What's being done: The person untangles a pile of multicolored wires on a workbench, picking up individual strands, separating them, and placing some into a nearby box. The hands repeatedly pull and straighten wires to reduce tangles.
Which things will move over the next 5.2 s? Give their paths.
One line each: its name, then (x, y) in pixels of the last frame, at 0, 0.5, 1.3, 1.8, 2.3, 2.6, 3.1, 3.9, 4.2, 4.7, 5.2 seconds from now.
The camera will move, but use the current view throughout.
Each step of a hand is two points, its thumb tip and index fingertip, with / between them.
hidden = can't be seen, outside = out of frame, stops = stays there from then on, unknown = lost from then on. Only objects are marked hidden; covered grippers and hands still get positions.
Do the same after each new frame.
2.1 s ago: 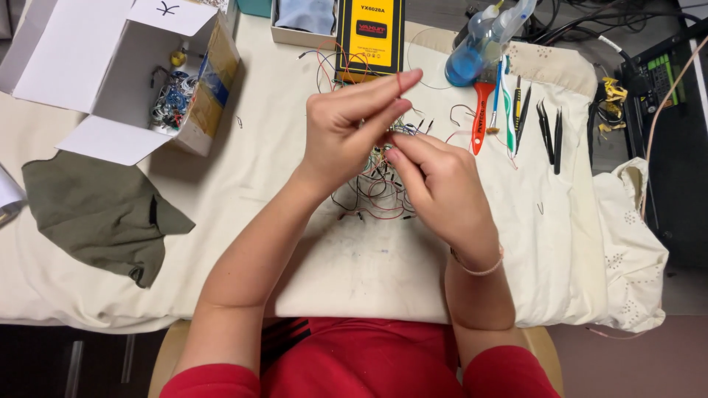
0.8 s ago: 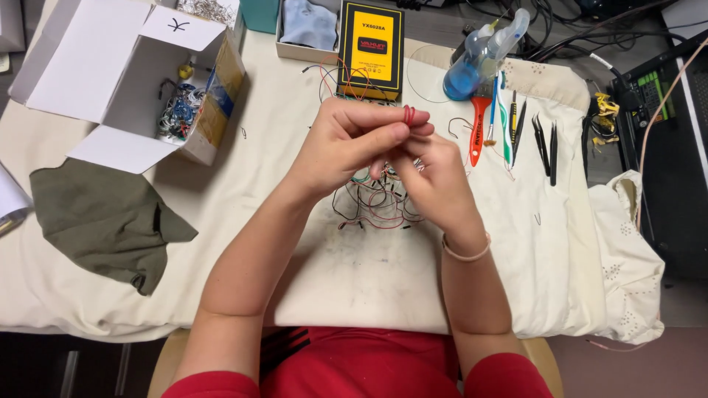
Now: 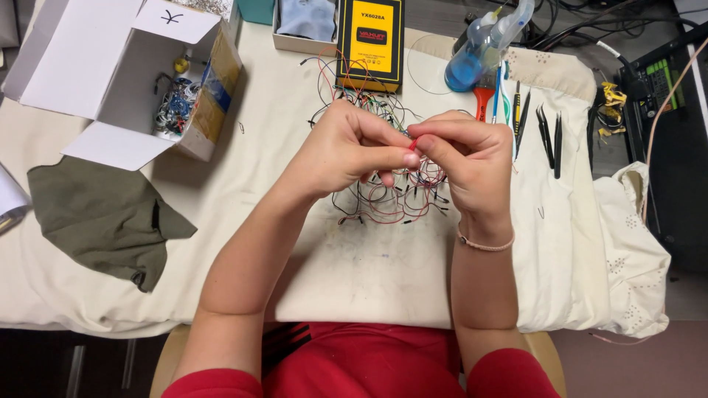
red wire: (414, 145) (421, 126) (419, 132) (418, 123) (411, 122) (411, 117) (401, 104) (409, 102) (419, 107) (411, 115) (409, 113)
left hand: (413, 163)/(418, 149) (434, 152)/(433, 129) (411, 140)/(421, 130) (404, 127)/(414, 120) (401, 118)/(409, 111) (396, 114)/(404, 106) (376, 92)/(388, 85) (395, 103)/(404, 98) (406, 117)/(415, 108) (393, 133)/(401, 130) (390, 113)/(399, 109)
right hand: (419, 138)/(418, 130) (431, 110)/(430, 106) (424, 125)/(429, 109) (421, 111)/(423, 96) (420, 119)/(405, 128) (395, 138)/(405, 130) (419, 122)/(415, 117) (412, 117)/(413, 95) (426, 109)/(436, 90) (418, 117)/(429, 104) (406, 122)/(438, 111)

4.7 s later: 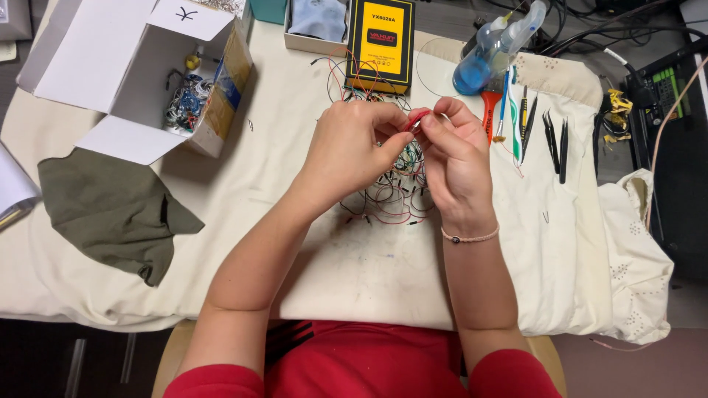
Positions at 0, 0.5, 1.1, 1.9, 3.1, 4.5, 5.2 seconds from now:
red wire: (419, 117) (417, 114) (341, 73) hidden hidden hidden hidden
short black wire: hidden hidden hidden (468, 114) (427, 89) (421, 146) (415, 118)
left hand: (401, 134)/(409, 132) (399, 114)/(408, 110) (328, 77)/(333, 71) (215, 38)/(167, 25) (422, 130)/(424, 132) (420, 168)/(428, 158) (410, 129)/(413, 129)
right hand: (426, 119)/(437, 106) (414, 123)/(446, 114) (455, 134)/(464, 95) (504, 117)/(494, 104) (432, 100)/(432, 105) (427, 141)/(428, 135) (424, 120)/(421, 103)

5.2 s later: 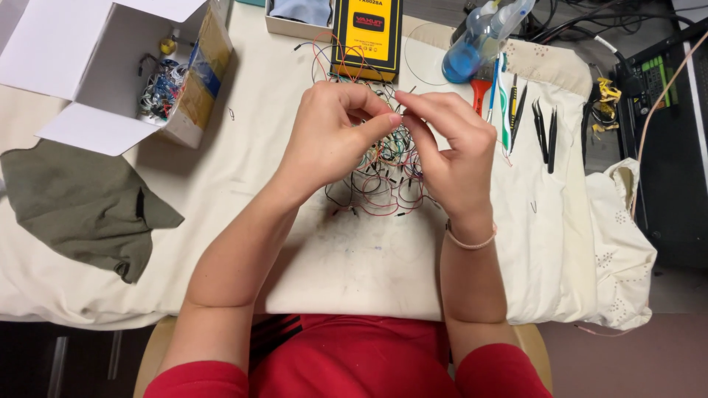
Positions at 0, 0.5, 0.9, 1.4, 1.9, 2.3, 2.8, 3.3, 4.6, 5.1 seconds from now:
orange wire: (447, 164) (447, 164) (447, 164) (447, 164) (459, 160) (428, 108) (423, 82) (503, 88) (496, 77) (461, 112)
tangled pile of multicolored wires: (385, 153) (385, 153) (385, 153) (385, 153) (385, 153) (385, 153) (385, 153) (356, 154) (369, 176) (369, 176)
left hand: (393, 120)/(396, 121) (402, 118)/(394, 121) (400, 116)/(390, 122) (151, 20)/(146, 23) (215, 21)/outside (429, 118)/(439, 105) (380, 70)/(384, 83) (365, 81)/(373, 99) (377, 103)/(383, 118) (432, 150)/(431, 79)
right hand: (407, 111)/(403, 93) (413, 115)/(422, 94) (414, 110)/(412, 106) (485, 122)/(487, 98) (493, 129)/(485, 128) (453, 97)/(446, 94) (484, 122)/(485, 110) (650, 90)/(613, 111) (581, 80)/(563, 83) (523, 95)/(506, 101)

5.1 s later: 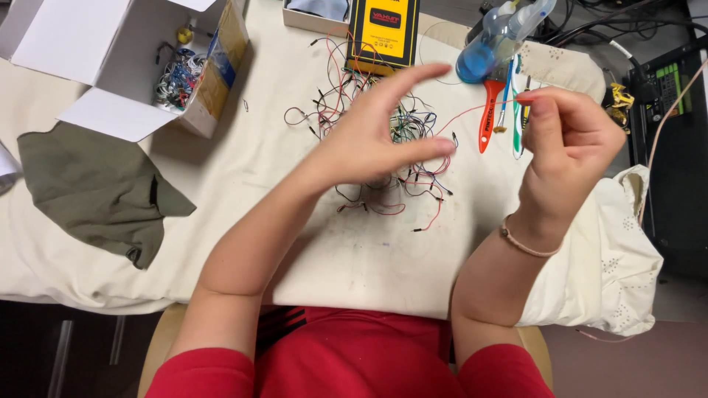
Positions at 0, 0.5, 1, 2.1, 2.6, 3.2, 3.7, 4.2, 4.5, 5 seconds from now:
orange wire: (476, 108) (457, 119) (460, 106) (447, 146) (406, 80) (426, 112) (428, 154) (403, 72) (417, 115) (424, 143)
left hand: (445, 144)/(448, 74) (428, 117)/(432, 143) (435, 138)/(441, 151) (428, 146)/(439, 157) (411, 90)/(423, 89) (423, 122)/(435, 126) (423, 158)/(417, 171) (406, 85)/(425, 80) (409, 118)/(423, 125) (421, 159)/(434, 155)
right hand: (538, 93)/(520, 100) (534, 99)/(577, 42) (493, 90)/(481, 90) (453, 130)/(465, 130) (395, 128)/(390, 126) (439, 97)/(426, 107) (439, 154)/(435, 165) (413, 118)/(395, 129) (421, 133)/(412, 136) (429, 133)/(426, 128)

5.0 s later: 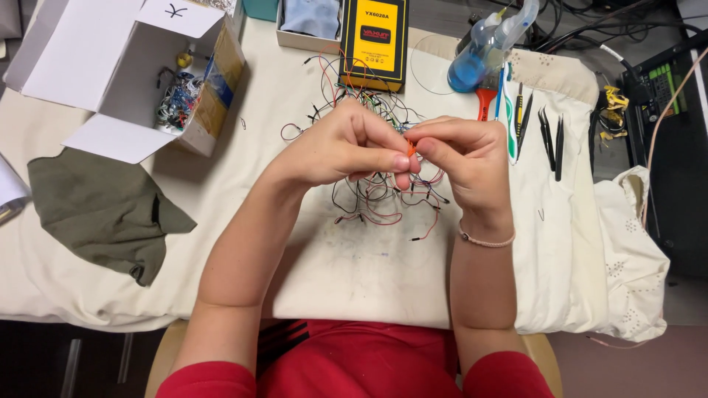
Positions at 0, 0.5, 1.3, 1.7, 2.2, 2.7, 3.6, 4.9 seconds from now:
orange wire: (410, 149) (414, 140) (411, 108) (413, 109) (398, 104) (411, 102) (413, 109) (418, 104)
left hand: (409, 165)/(422, 160) (411, 151)/(418, 135) (401, 111)/(410, 113) (408, 112)/(410, 105) (393, 94)/(394, 104) (402, 103)/(398, 110) (404, 101)/(405, 109) (408, 101)/(411, 103)
right hand: (417, 140)/(414, 135) (418, 128)/(421, 128) (413, 112)/(402, 108) (414, 118)/(403, 112) (411, 107)/(420, 99) (420, 106)/(418, 113) (418, 112)/(411, 96) (435, 102)/(431, 100)

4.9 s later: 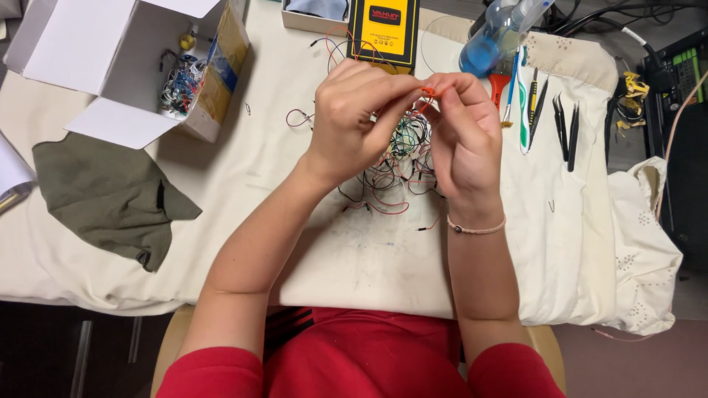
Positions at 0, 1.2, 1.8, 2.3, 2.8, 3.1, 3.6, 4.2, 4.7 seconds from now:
orange wire: (427, 95) (425, 92) (261, 88) (169, 86) stops
yellow wire: hidden hidden hidden (396, 102) (457, 99) (621, 161) (522, 113) (424, 70) (522, 148)
tangled pile of multicolored wires: (398, 144) (398, 144) (398, 144) (398, 144) (378, 142) (374, 143) (360, 130) stops
left hand: (416, 91)/(420, 93) (414, 87)/(414, 91) (143, 11)/(150, 35) (334, 43)/(333, 14) (401, 108)/(388, 116) (380, 97)/(386, 101) (438, 178)/(427, 194) (335, 23)/(344, 21) (430, 148)/(440, 149)
right hand: (445, 92)/(441, 90) (436, 96)/(419, 104) (427, 89)/(421, 80) (416, 90)/(413, 95) (518, 87)/(509, 95) (699, 131)/(663, 120) (624, 86)/(609, 82) (511, 130)/(506, 135) (632, 138)/(621, 145)

